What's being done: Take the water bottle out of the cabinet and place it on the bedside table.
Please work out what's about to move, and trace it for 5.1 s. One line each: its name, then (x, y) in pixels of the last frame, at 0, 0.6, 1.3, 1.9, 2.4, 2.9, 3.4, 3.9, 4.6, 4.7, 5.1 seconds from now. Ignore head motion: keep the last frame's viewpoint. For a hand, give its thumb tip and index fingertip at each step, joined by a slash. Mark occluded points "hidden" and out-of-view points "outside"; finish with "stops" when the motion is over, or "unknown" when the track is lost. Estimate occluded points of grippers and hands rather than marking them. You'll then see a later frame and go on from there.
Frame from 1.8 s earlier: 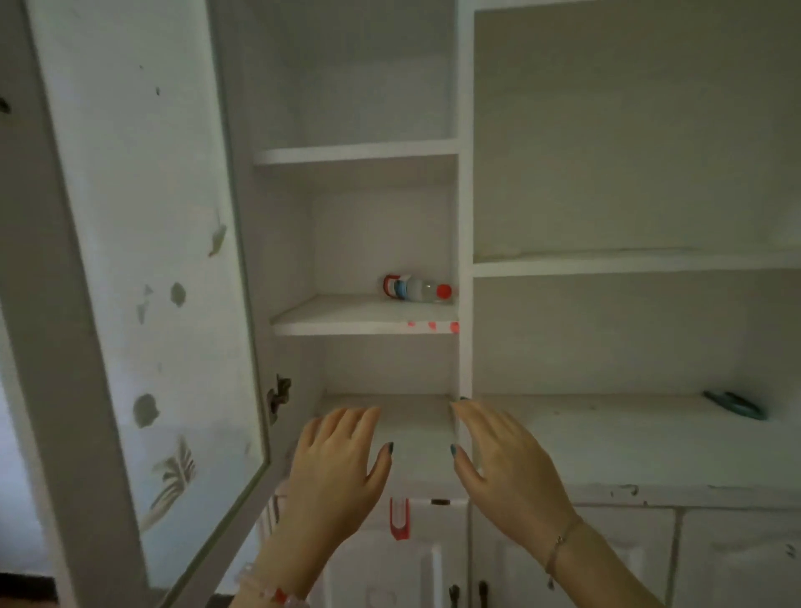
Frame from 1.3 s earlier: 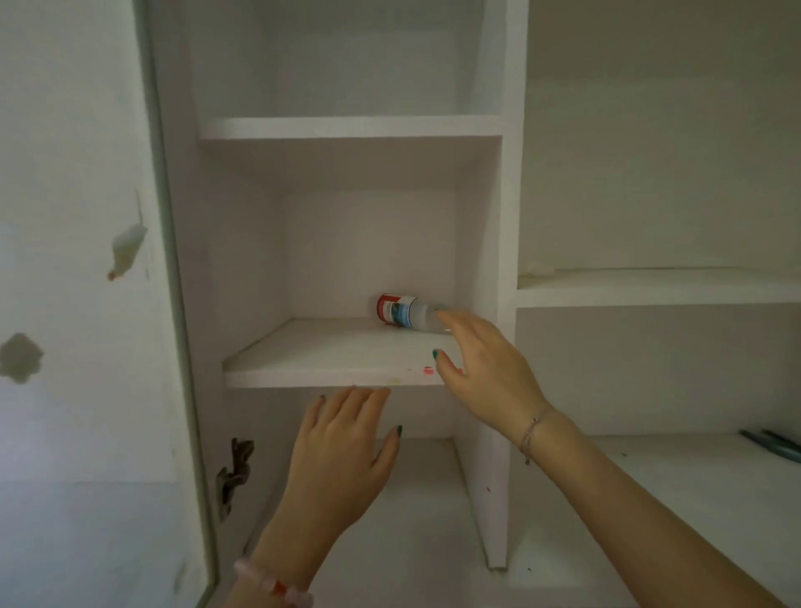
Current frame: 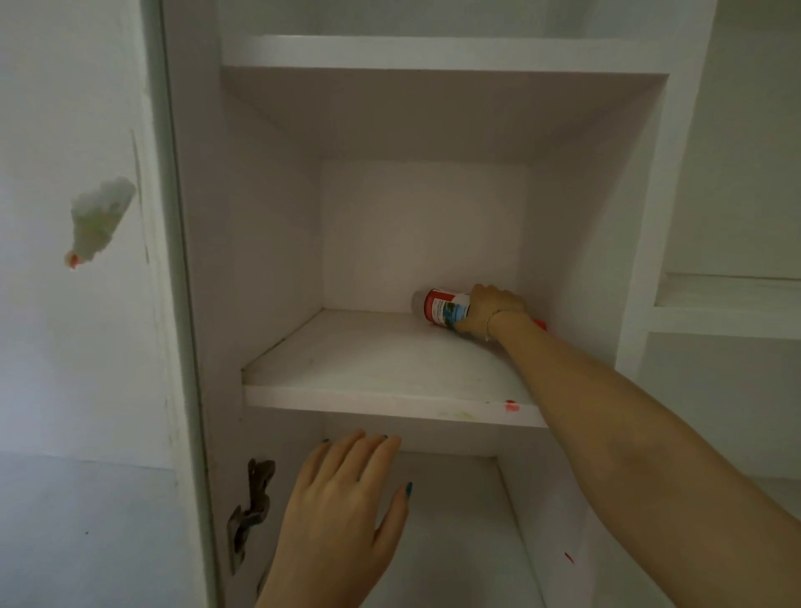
clear water bottle with red cap: (466, 312) (466, 308) (659, 563) hidden hidden hidden hidden hidden hidden hidden hidden
left hand: (401, 485)/(396, 448) (417, 520)/(411, 476) outside unknown
right hand: (453, 325)/(476, 303) (451, 325)/(469, 287) outside/(636, 489) unknown

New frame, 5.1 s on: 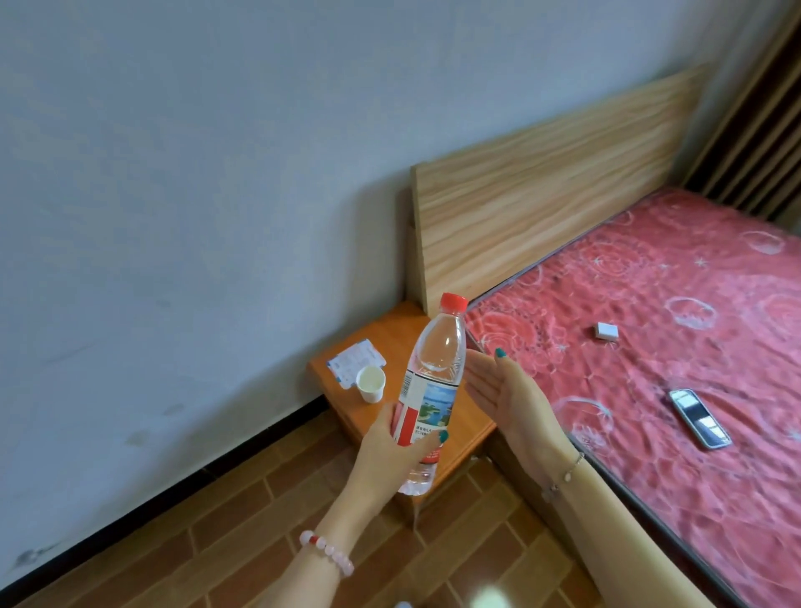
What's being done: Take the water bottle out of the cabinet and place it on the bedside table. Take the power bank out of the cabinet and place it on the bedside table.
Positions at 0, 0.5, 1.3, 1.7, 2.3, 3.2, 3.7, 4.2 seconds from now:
clear water bottle with red cap: (431, 392) (426, 354) (423, 335) (410, 313) (409, 321) stops
left hand: (441, 431)/(419, 398) (452, 372)/(423, 349) (437, 352)/(416, 344) (422, 350)/(402, 342) (423, 370)/(402, 361) (413, 331)/(399, 300) (532, 370)/(523, 330) outside
right hand: (492, 353)/(459, 347) (434, 323)/(439, 311) (417, 314)/(422, 301) (406, 308)/(410, 292) (417, 320)/(420, 297) (471, 309)/(482, 281) (612, 391)/(641, 351) outside

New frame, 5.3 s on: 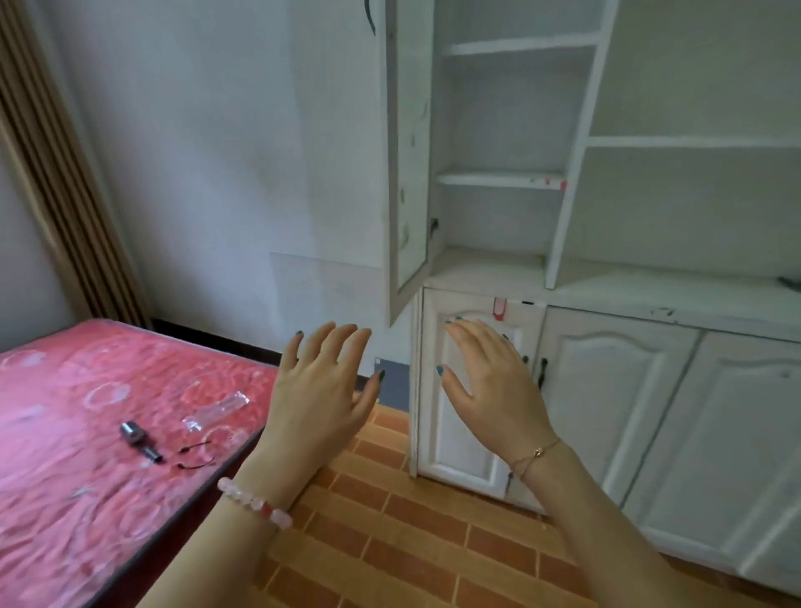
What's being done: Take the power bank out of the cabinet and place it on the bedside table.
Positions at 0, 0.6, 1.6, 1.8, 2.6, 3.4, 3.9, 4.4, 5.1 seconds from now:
white glass cabinet door with butterfly sticker: (409, 125) (409, 125) (431, 110) (449, 114) (526, 120) (509, 128) (512, 131) (512, 131) hidden
left hand: (376, 369)/(363, 339) (405, 229)/(394, 215) (402, 210)/(402, 190) (427, 217)/(423, 198) (565, 226)/(560, 196) (559, 220)/(566, 197) (580, 203)/(581, 186) (619, 227)/(621, 214) outside
right hand: (445, 364)/(448, 326) (452, 224)/(453, 207) (474, 175)/(468, 157) (499, 175)/(494, 157) (627, 191)/(625, 174) (627, 198)/(631, 184) (633, 212)/(643, 197) (674, 238)/(691, 219) outside

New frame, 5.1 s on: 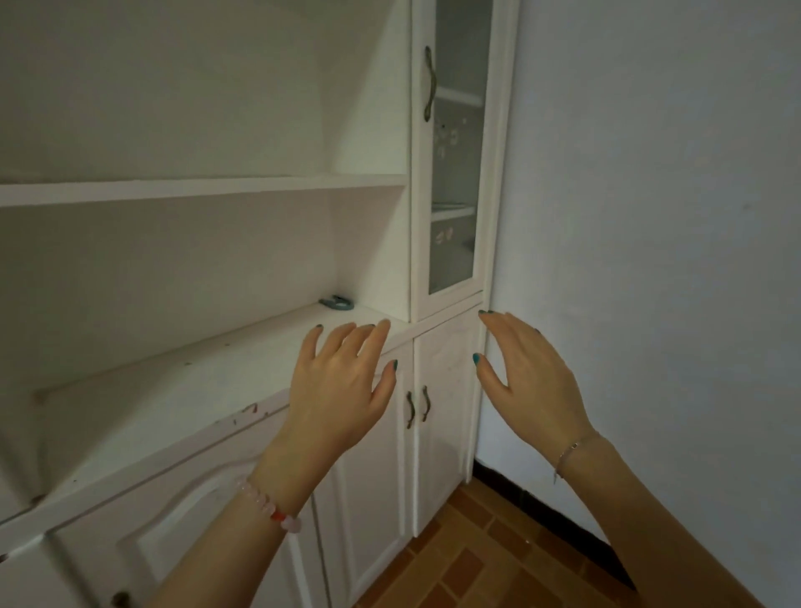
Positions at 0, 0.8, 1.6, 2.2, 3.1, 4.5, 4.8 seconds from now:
white glass cabinet door with small stickers: (457, 138) (457, 138) (457, 138) (457, 138) (472, 115) (599, 126) (596, 132)
left hand: (390, 360)/(377, 332) (466, 325)/(447, 315) (411, 238)/(397, 232) (416, 193)/(399, 185) (424, 197)/(403, 202) (565, 214)/(544, 209) (560, 221)/(540, 218)
right hand: (480, 357)/(485, 318) (521, 326)/(521, 301) (435, 239)/(431, 224) (437, 159)/(428, 145) (436, 108)/(428, 96) (601, 137)/(625, 100) (602, 158)/(603, 145)

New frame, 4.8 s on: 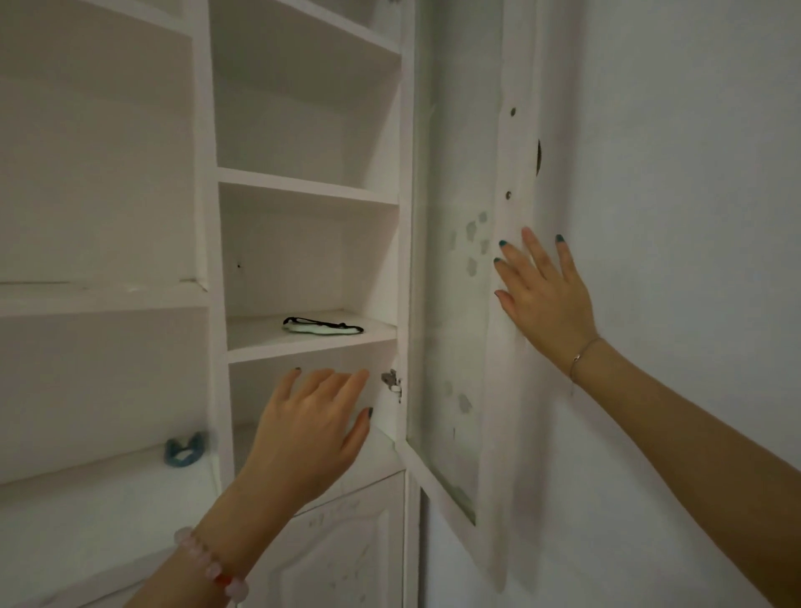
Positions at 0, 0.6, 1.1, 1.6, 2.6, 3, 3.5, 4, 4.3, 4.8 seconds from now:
white glass cabinet door with small stickers: (466, 238) (487, 244) (440, 361) stops
light blue power bank with loop: hidden hidden hidden (333, 434) (333, 434) (333, 434) (330, 430) (332, 437) (311, 479) (245, 596)
left hand: (362, 410)/(351, 390) (369, 425)/(359, 406) (330, 425)/(325, 402) (257, 471)/(259, 440) (295, 459)/(290, 449) (297, 449)/(291, 444) (290, 451)/(285, 446) (286, 458)/(282, 449) (264, 482)/(265, 466) (181, 585)/(205, 578)
right hand: (504, 281)/(510, 259) (542, 306)/(549, 263) (427, 387)/(432, 360) (363, 445)/(367, 412) (337, 451)/(347, 425) (311, 446)/(340, 421) (321, 443)/(342, 427) (320, 456)/(345, 422) (293, 505)/(327, 457) outside/(261, 553)

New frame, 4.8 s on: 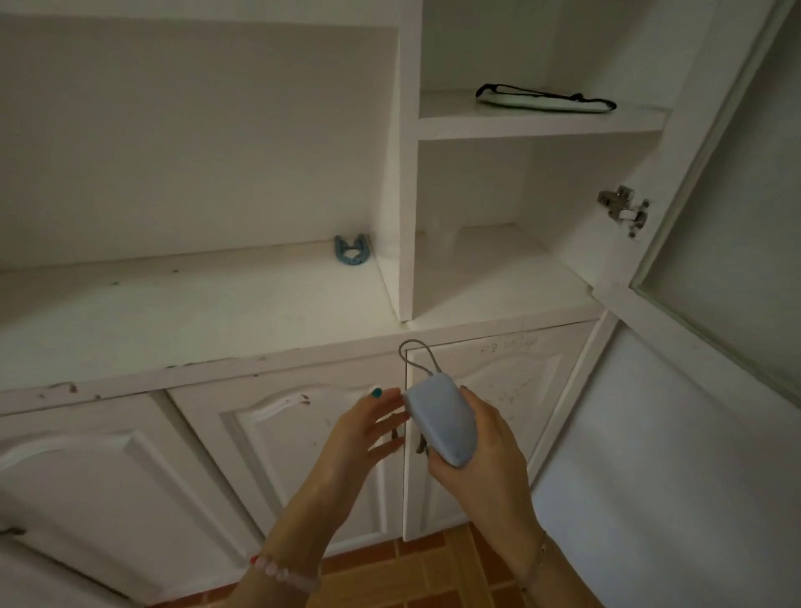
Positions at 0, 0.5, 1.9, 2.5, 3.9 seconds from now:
light blue power bank with loop: (442, 419) (413, 477) hidden hidden hidden
left hand: (381, 394)/(401, 391) (328, 479)/(356, 462) unknown
right hand: (421, 452)/(459, 383) (399, 535)/(420, 435) unknown

